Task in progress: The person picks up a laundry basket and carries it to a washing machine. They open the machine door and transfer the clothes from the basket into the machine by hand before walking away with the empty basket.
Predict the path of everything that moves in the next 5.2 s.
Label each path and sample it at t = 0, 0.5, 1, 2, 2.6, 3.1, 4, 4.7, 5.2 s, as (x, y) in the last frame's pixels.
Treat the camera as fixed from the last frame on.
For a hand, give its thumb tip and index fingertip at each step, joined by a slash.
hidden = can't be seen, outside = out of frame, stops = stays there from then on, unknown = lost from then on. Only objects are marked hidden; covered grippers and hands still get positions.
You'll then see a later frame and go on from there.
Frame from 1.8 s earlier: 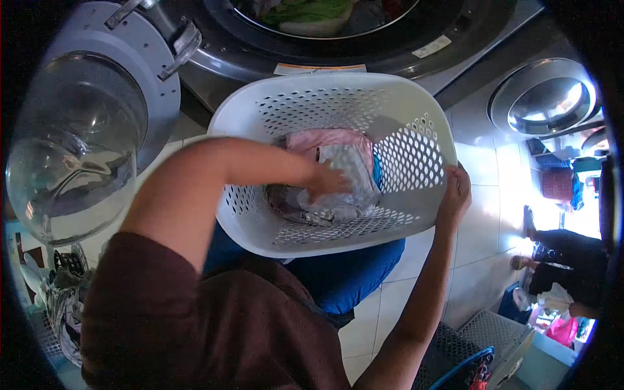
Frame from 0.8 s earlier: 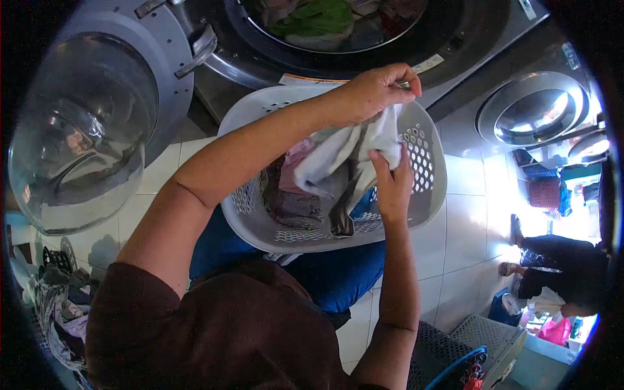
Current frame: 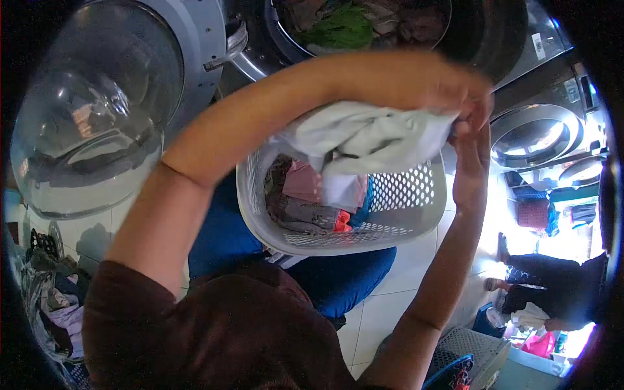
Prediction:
white striped garment: (369, 141) (438, 148) (464, 118) hidden hidden hidden hidden hidden hidden
light pink garment: (305, 182) (305, 182) (305, 182) (305, 182) (318, 166) (361, 124) (420, 168) (454, 134) (382, 129)
left hand: (477, 108)/(483, 109) (485, 17)/(495, 18) (399, 2)/(398, 4) (321, 42)/(315, 30) (341, 84)/(340, 80) (377, 134)/(383, 105) (365, 107)/(370, 101) (478, 113)/(486, 64) (392, 96)/(396, 96)
right hand: (466, 129)/(458, 101) (529, 76)/(511, 72) (567, 139)/(566, 128) (437, 18)/(427, 15) (324, 179)/(323, 169) (454, 99)/(455, 86) (541, 200)/(544, 184) (510, 131)/(513, 112) (399, 140)/(397, 125)

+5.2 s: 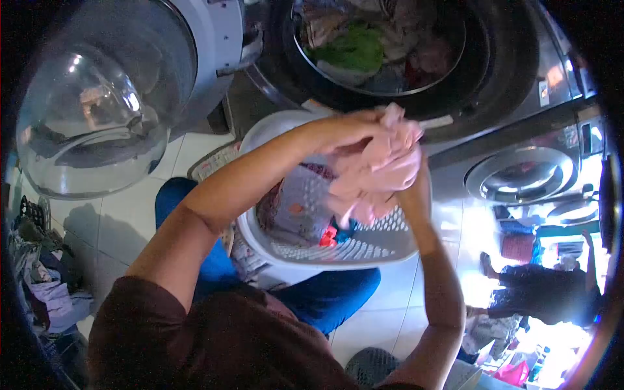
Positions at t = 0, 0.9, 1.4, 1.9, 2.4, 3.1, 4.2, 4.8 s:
bunch of gray printed and maroon clothes: (297, 205) (293, 201) (295, 204) (292, 208) (363, 26) (378, 48) (378, 48) hidden
bunch of red and blue clothes: (335, 234) (335, 234) (335, 234) (335, 234) (335, 234) (335, 234) (310, 213) (391, 31)
left hand: (393, 130)/(397, 130) (323, 112)/(321, 105) (326, 121)/(323, 112) (332, 115)/(328, 108) (285, 65)/(293, 64) (334, 123)/(318, 115) (334, 121)/(321, 113) (326, 120)/(319, 109)
right hand: (393, 171)/(393, 155) (317, 193)/(317, 179) (309, 199)/(304, 179) (288, 221)/(280, 198) (428, 30)/(422, 29) (365, 246)/(339, 226) (315, 227)/(297, 209) (407, 15)/(416, 15)

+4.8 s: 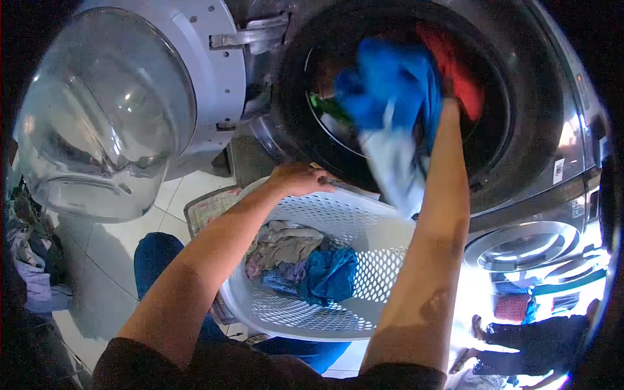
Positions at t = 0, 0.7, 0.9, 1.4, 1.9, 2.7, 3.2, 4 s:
white plastic laundry basket: (322, 263) (319, 258) (321, 258) (310, 261) (307, 259) (319, 258) stops
bunch of red and blue clothes: (408, 93) (399, 93) (399, 94) (431, 82) stops
bunch of beige, lavender and teal clothes: (300, 263) (300, 263) (300, 263) (300, 263) (298, 262) (292, 270) (402, 90) (376, 96)
left hand: (327, 189)/(322, 174) (334, 190)/(319, 179) (334, 190)/(320, 180) (332, 191)/(319, 181) (334, 192)/(324, 180) (335, 194)/(325, 184) (330, 167)/(321, 170) (329, 199)/(324, 182)
right hand: (426, 78)/(436, 79) (382, 117)/(400, 111) (355, 119)/(375, 108) (351, 142)/(349, 142) (306, 279)/(288, 258) (298, 278)/(293, 256) (441, 69)/(453, 63) (380, 122)/(403, 123)

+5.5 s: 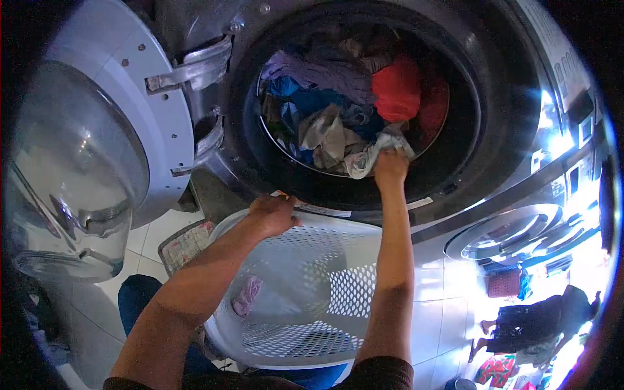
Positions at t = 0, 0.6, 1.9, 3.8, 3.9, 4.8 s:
white plastic laundry basket: (302, 291) (301, 287) (301, 285) (307, 289) (308, 290) (328, 295)
small pink cloth: (247, 295) (247, 295) (247, 295) (265, 306) (322, 141) hidden
left hand: (299, 224)/(289, 202) (297, 221)/(288, 197) (299, 221)/(289, 199) (306, 223)/(301, 201) (312, 226)/(310, 198) (305, 218)/(297, 198)
right hand: (377, 163)/(382, 158) (336, 149)/(347, 136) (296, 129)/(301, 126) (288, 289)/(278, 285) (341, 212)/(336, 197) (413, 319)/(398, 305)

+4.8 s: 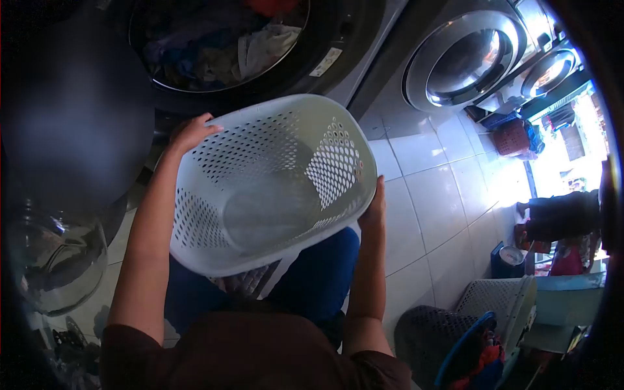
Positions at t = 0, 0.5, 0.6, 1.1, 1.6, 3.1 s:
white plastic laundry basket: (273, 185) (270, 189) (265, 192) (262, 184) (280, 166) (505, 291)
left hand: (219, 129)/(211, 119) (221, 133)/(209, 120) (221, 135)/(211, 122) (212, 135)/(209, 128) (221, 133)/(210, 129) (472, 344)/(456, 307)
right hand: (382, 176)/(361, 168) (370, 172)/(375, 164) (369, 178)/(375, 170) (368, 187)/(369, 179) (368, 183)/(371, 177) outside/(417, 378)

